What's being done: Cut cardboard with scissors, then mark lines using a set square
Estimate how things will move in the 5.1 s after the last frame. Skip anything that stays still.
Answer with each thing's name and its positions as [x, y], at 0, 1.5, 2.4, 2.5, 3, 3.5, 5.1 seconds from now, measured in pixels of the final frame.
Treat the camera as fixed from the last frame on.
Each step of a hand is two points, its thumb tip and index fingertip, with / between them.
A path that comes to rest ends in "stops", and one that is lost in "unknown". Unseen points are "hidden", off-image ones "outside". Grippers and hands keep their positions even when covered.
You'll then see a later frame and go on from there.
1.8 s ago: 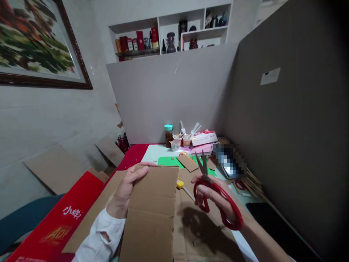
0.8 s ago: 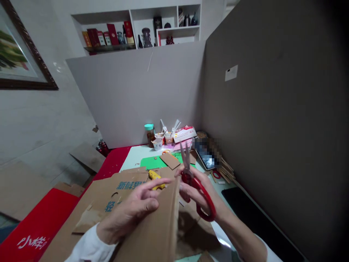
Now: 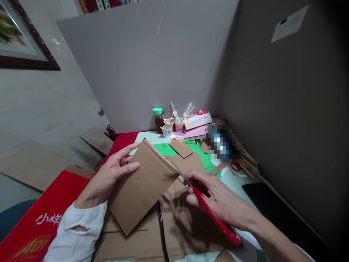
rectangular brown cardboard piece: [143, 186] [142, 187] [147, 196] [149, 198] [148, 198] [151, 204] [163, 220]
left hand: [141, 162]/[141, 145] [143, 164]/[144, 147] [153, 171]/[156, 153] [156, 173]/[159, 154] [158, 173]/[161, 155] [162, 177]/[163, 158] [174, 188]/[175, 170]
right hand: [183, 196]/[189, 191] [185, 192]/[190, 202] [175, 194]/[194, 198] [175, 194]/[194, 198] [174, 191]/[185, 197] [174, 192]/[179, 192] [177, 188]/[180, 171]

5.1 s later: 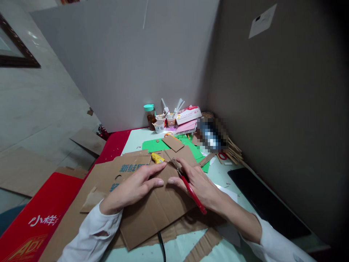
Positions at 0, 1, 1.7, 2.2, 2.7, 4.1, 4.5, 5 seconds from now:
rectangular brown cardboard piece: [155, 207] [136, 177] [164, 190] [175, 208] [146, 147] [141, 150] [142, 152] [141, 156]
red-handled scissors: [186, 183] hidden [195, 171] [196, 170] [198, 154] [182, 180] stops
left hand: [164, 178]/[166, 163] [104, 201]/[115, 208] [137, 152]/[141, 152] [157, 193]/[159, 183] [142, 151]/[141, 144] [143, 156]/[139, 148] [144, 157]/[140, 150] [152, 164]/[146, 158]

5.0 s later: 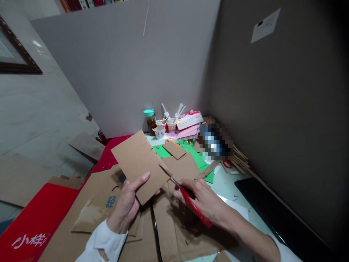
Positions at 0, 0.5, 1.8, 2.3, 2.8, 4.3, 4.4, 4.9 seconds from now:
rectangular brown cardboard piece: [140, 165] [142, 169] [149, 174] [134, 166] [144, 171] [158, 182] [153, 188] [158, 195]
red-handled scissors: [184, 194] [187, 194] [193, 194] [185, 191] [190, 197] [193, 193] [188, 197] [191, 202]
left hand: [152, 175]/[146, 168] [155, 178]/[146, 166] [166, 188]/[153, 170] [149, 174]/[142, 166] [157, 183]/[150, 165] [157, 183]/[157, 176] [150, 177]/[151, 173] [154, 181]/[150, 171]
right hand: [173, 192]/[181, 200] [173, 190]/[187, 202] [171, 191]/[190, 201] [174, 206]/[176, 195] [176, 199]/[183, 197] [171, 188]/[183, 199] [168, 193]/[180, 201] [171, 199]/[174, 186]

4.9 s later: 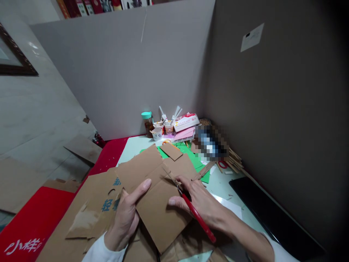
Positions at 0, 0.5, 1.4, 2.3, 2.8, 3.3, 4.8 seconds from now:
rectangular brown cardboard piece: [155, 195] [157, 196] [160, 199] [165, 206] [165, 210] [169, 217] [180, 228]
red-handled scissors: [187, 202] [187, 200] [187, 198] [189, 195] [186, 196] [188, 203] [190, 198]
left hand: [152, 181]/[148, 172] [154, 183]/[151, 174] [156, 185]/[153, 176] [161, 191]/[156, 177] [150, 180]/[150, 175] [153, 184]/[145, 173] [161, 190]/[160, 179]
right hand: [167, 199]/[171, 187] [167, 199]/[170, 179] [167, 191]/[171, 183] [166, 198]/[172, 165] [166, 192]/[169, 179] [166, 199]/[170, 175] [166, 197]/[172, 166]

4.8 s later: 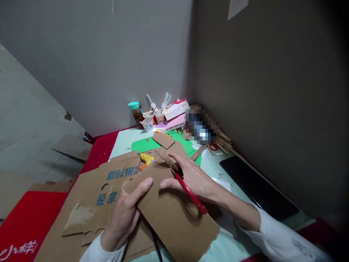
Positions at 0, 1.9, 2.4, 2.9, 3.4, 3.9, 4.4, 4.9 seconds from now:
rectangular brown cardboard piece: [172, 211] hidden [118, 183] [127, 176] [130, 172] [121, 198] [142, 191] [151, 165]
red-handled scissors: [181, 182] hidden [218, 203] [169, 167] [180, 161] [183, 153] [170, 171] [178, 160]

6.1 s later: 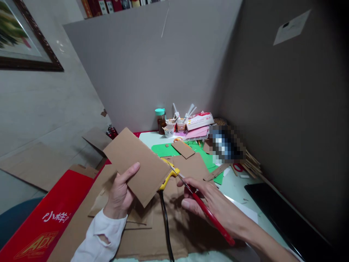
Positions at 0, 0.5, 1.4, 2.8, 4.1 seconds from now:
rectangular brown cardboard piece: [137, 166] [143, 167] [146, 171] [153, 177] [160, 174]
red-handled scissors: [196, 198] [195, 199] [198, 199] [198, 197] [209, 173]
left hand: [139, 164]/[136, 158] [148, 167]/[141, 162] [151, 168]/[145, 162] [160, 176]/[151, 164] [170, 182]/[174, 189]
right hand: [179, 201]/[178, 188] [177, 199]/[177, 187] [178, 195]/[202, 207] [179, 194]/[199, 203] [193, 172]/[194, 166]

